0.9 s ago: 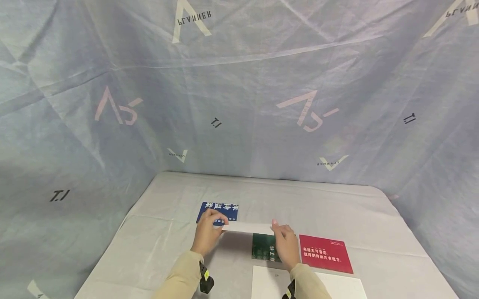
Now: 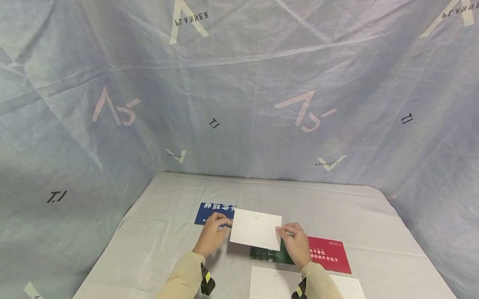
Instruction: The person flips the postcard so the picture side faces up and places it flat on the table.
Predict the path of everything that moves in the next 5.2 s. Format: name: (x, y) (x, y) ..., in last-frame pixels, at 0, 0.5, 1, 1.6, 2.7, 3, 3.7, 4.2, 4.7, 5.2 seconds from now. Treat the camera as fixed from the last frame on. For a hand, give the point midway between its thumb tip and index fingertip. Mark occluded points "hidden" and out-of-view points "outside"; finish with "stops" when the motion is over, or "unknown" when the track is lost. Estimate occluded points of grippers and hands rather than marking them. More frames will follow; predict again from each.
red postcard with white back: (257, 229) (260, 225) (268, 223) (283, 222) (313, 217) (315, 218) (317, 217) (320, 220) (317, 220) (314, 224)
left hand: (230, 228) (239, 226) (247, 223) (261, 221) (291, 221) (293, 221) (295, 223) (297, 227) (296, 227) (295, 221)
right hand: (278, 230) (280, 228) (288, 227) (303, 226) (332, 223) (333, 223) (336, 223) (338, 224) (334, 227) (330, 225)

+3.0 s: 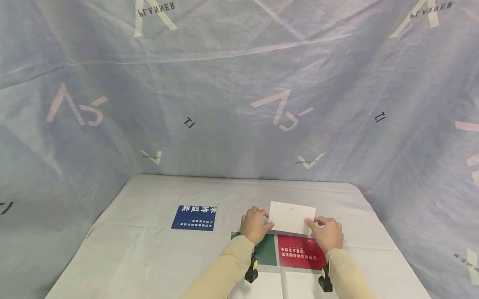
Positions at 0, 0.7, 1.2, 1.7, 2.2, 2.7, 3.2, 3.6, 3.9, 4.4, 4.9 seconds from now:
left hand: (272, 221) (275, 224) (277, 227) (276, 226) (275, 221) (266, 214) (242, 210) (223, 210) (211, 210) (194, 214) (183, 220)
right hand: (312, 222) (314, 221) (317, 222) (313, 226) (309, 223) (291, 211) (272, 211) (253, 213) (240, 215) (222, 220) (213, 222)

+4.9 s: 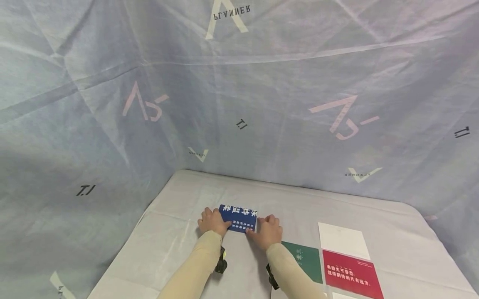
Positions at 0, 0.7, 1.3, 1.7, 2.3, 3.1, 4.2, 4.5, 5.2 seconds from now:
blue postcard with white back: (237, 219) (238, 219) (240, 219) (242, 218) (252, 217) (276, 221) (291, 223) (294, 232) (300, 226)
left hand: (225, 219) (223, 220) (225, 224) (226, 224) (234, 223) (255, 226) (270, 222) (271, 221) (277, 223)
right hand: (254, 226) (254, 227) (257, 229) (261, 229) (273, 230) (298, 234) (317, 230) (323, 233) (325, 228)

